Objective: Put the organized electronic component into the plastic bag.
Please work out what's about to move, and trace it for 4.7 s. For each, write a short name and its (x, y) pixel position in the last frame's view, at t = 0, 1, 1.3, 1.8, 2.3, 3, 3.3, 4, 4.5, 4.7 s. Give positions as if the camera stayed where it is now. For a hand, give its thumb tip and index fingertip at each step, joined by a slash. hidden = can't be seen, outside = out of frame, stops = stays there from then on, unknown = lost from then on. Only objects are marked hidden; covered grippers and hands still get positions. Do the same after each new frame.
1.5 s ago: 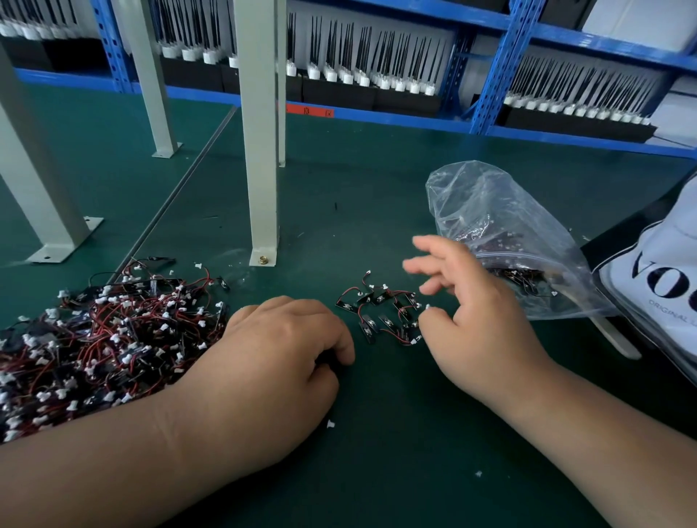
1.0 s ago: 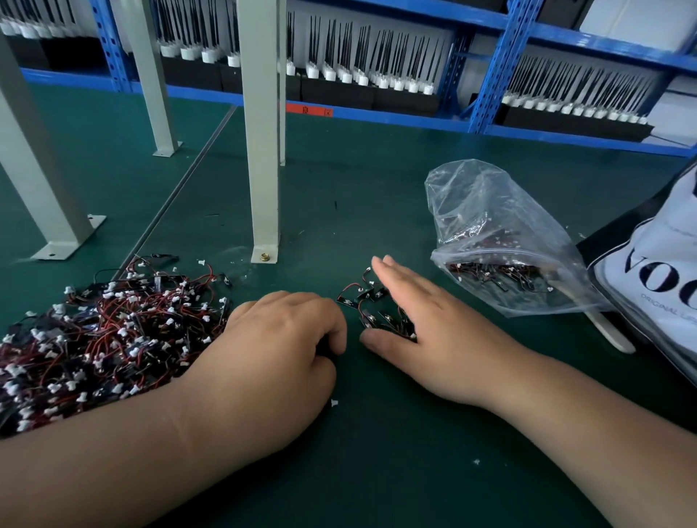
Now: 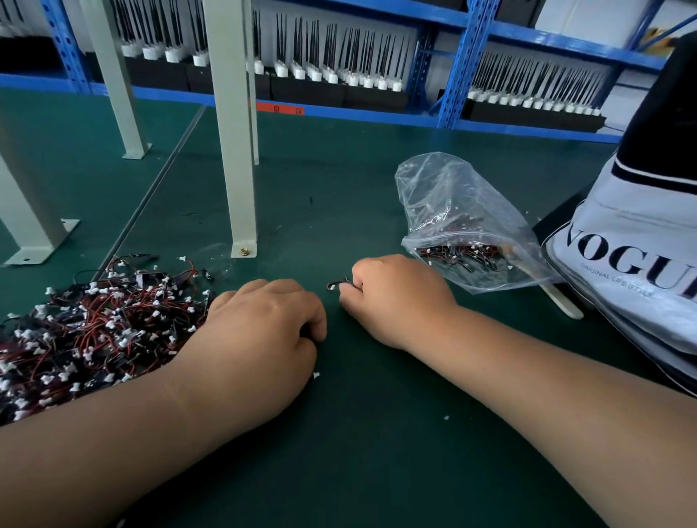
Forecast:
bunch of small wired components: (373, 268) (444, 249) (444, 239) (432, 259) hidden hidden hidden hidden hidden hidden
small wired component with white plug: (338, 285) (338, 285) (338, 285) (338, 285) (338, 285) (356, 290) hidden hidden hidden hidden
left hand: (298, 333)/(319, 334) (296, 338)/(325, 338) (294, 339)/(326, 335) (301, 336)/(326, 333) (300, 327)/(329, 323) (324, 321)/(323, 314) (325, 325)/(321, 324) (330, 328)/(324, 326) (296, 325)/(324, 314) (300, 323)/(326, 308)
right hand: (342, 280)/(376, 294) (455, 249)/(477, 273) (455, 238)/(472, 263) (442, 238)/(451, 254) (459, 275)/(447, 261) (370, 313)/(368, 320) (445, 304)/(434, 311) (461, 289)/(442, 278) (369, 288)/(373, 281) (378, 286)/(396, 279)

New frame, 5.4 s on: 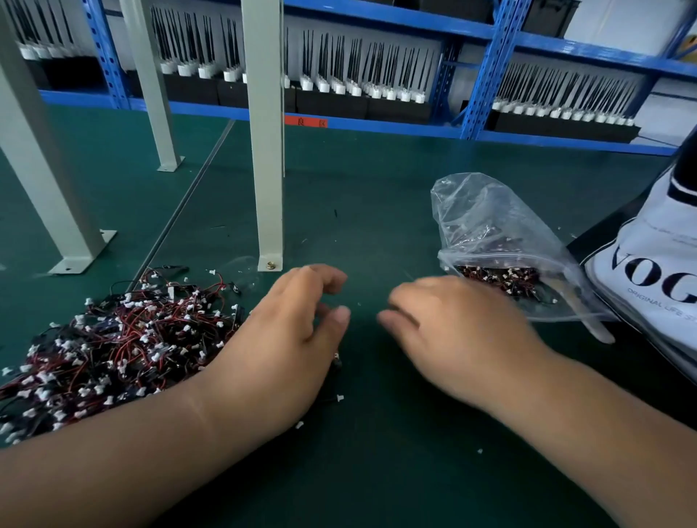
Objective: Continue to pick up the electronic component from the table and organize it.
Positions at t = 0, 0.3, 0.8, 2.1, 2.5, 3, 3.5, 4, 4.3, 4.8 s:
bunch of small wired components: hidden (321, 378) (332, 362) (365, 329) (364, 351) (362, 350) (367, 365) (347, 364) (343, 352) (344, 348)
left hand: (350, 311)/(351, 283) (287, 235)/(327, 232) (328, 270)/(339, 262) (372, 351)/(364, 322) (375, 373)/(354, 352) (360, 367)/(354, 314) (396, 389)/(399, 300) (371, 369)/(362, 361) (365, 350)/(354, 348) (370, 343)/(353, 328)
right hand: (376, 311)/(413, 319) (298, 436)/(298, 338) (319, 374)/(323, 356) (365, 296)/(369, 298) (385, 293)/(378, 287) (363, 324)/(337, 317) (394, 301)/(382, 302) (403, 292)/(384, 293) (409, 293)/(397, 296) (398, 296)/(412, 299)

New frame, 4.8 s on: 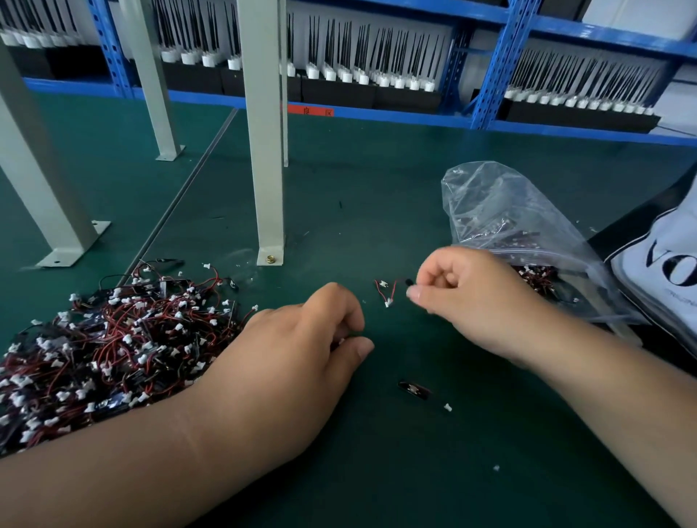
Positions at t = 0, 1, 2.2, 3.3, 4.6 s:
bunch of small wired components: (347, 351) (350, 343) (350, 343) (349, 342) (343, 335)
left hand: (376, 346)/(357, 330) (363, 343)/(372, 309) (361, 345)/(369, 313) (364, 347)/(371, 317) (352, 335)/(359, 313)
right hand: (406, 293)/(421, 296) (406, 300)/(386, 299) (402, 292)/(377, 278) (405, 325)/(411, 325) (386, 296)/(399, 311)

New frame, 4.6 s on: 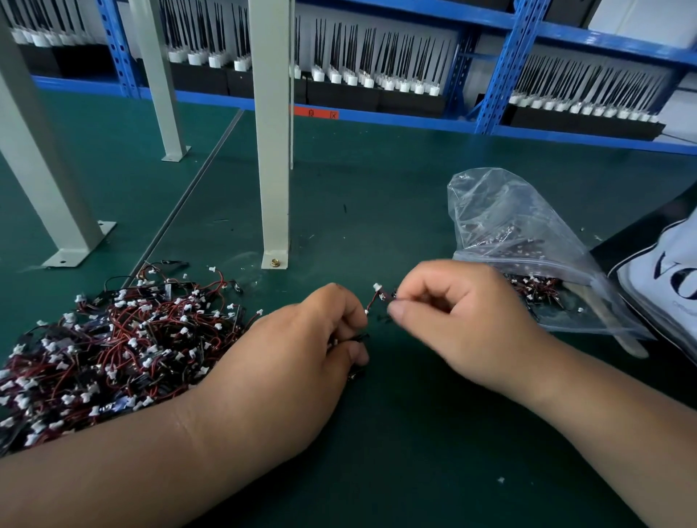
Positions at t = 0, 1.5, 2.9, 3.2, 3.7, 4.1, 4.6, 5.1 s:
bunch of small wired components: (348, 342) (350, 336) (344, 352) (351, 348) (349, 350) (348, 359) stops
left hand: (357, 342)/(365, 320) (361, 341)/(365, 316) (346, 364)/(384, 346) (343, 364)/(368, 340) (345, 366)/(368, 319) (376, 364)/(363, 338) (367, 358)/(353, 358) (367, 361)/(368, 347)
right hand: (392, 304)/(404, 318) (393, 308)/(391, 324) (394, 311)/(390, 325) (373, 369)/(388, 367) (353, 363)/(376, 356) (376, 358)/(382, 349) (401, 292)/(411, 301) (418, 306)/(406, 305)

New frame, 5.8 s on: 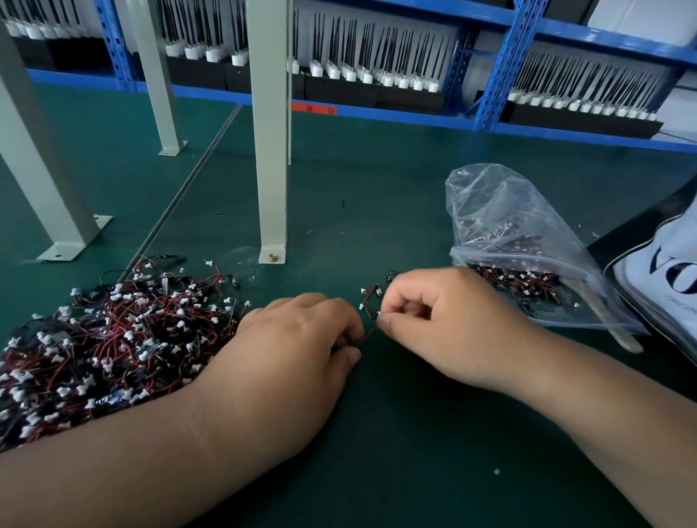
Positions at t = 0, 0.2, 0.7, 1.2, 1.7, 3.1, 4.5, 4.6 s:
bunch of small wired components: (344, 342) (348, 342) (348, 347) (347, 343) (348, 339) (401, 303) stops
left hand: (362, 344)/(364, 329) (361, 341)/(363, 328) (370, 354)/(361, 348) (367, 345)/(355, 344) (371, 343)/(354, 338) (370, 349)/(357, 340) (300, 352)/(363, 333) (307, 345)/(364, 332)
right hand: (379, 319)/(390, 326) (387, 311)/(398, 322) (412, 295)/(421, 307) (418, 280)/(419, 289) (406, 281)/(397, 294) (425, 301)/(418, 305) (424, 249)/(434, 279) (420, 265)/(441, 289)

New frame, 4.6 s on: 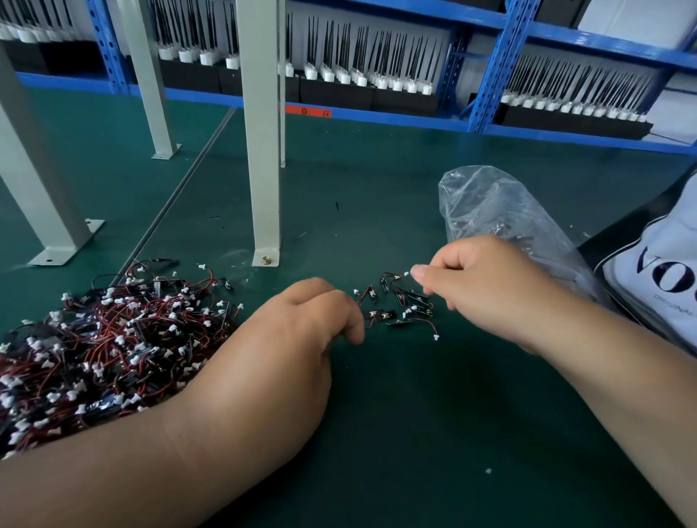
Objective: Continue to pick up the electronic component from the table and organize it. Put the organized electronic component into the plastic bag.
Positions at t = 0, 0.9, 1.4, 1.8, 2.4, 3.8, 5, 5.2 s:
bunch of small wired components: (395, 303) (395, 303) (395, 303) (395, 303) (399, 301) (406, 307) (518, 260) (493, 259)
left hand: (299, 347)/(356, 334) (341, 309)/(355, 277) (353, 326)/(362, 310) (355, 321)/(363, 308) (364, 358)/(377, 324) (370, 372)/(370, 338) stops
right hand: (412, 267)/(433, 290) (357, 324)/(365, 342) (412, 300)/(404, 295) (435, 218)/(387, 221) (421, 237)/(373, 237) (387, 307)/(432, 313) (509, 254)/(513, 271) (488, 259)/(515, 285)

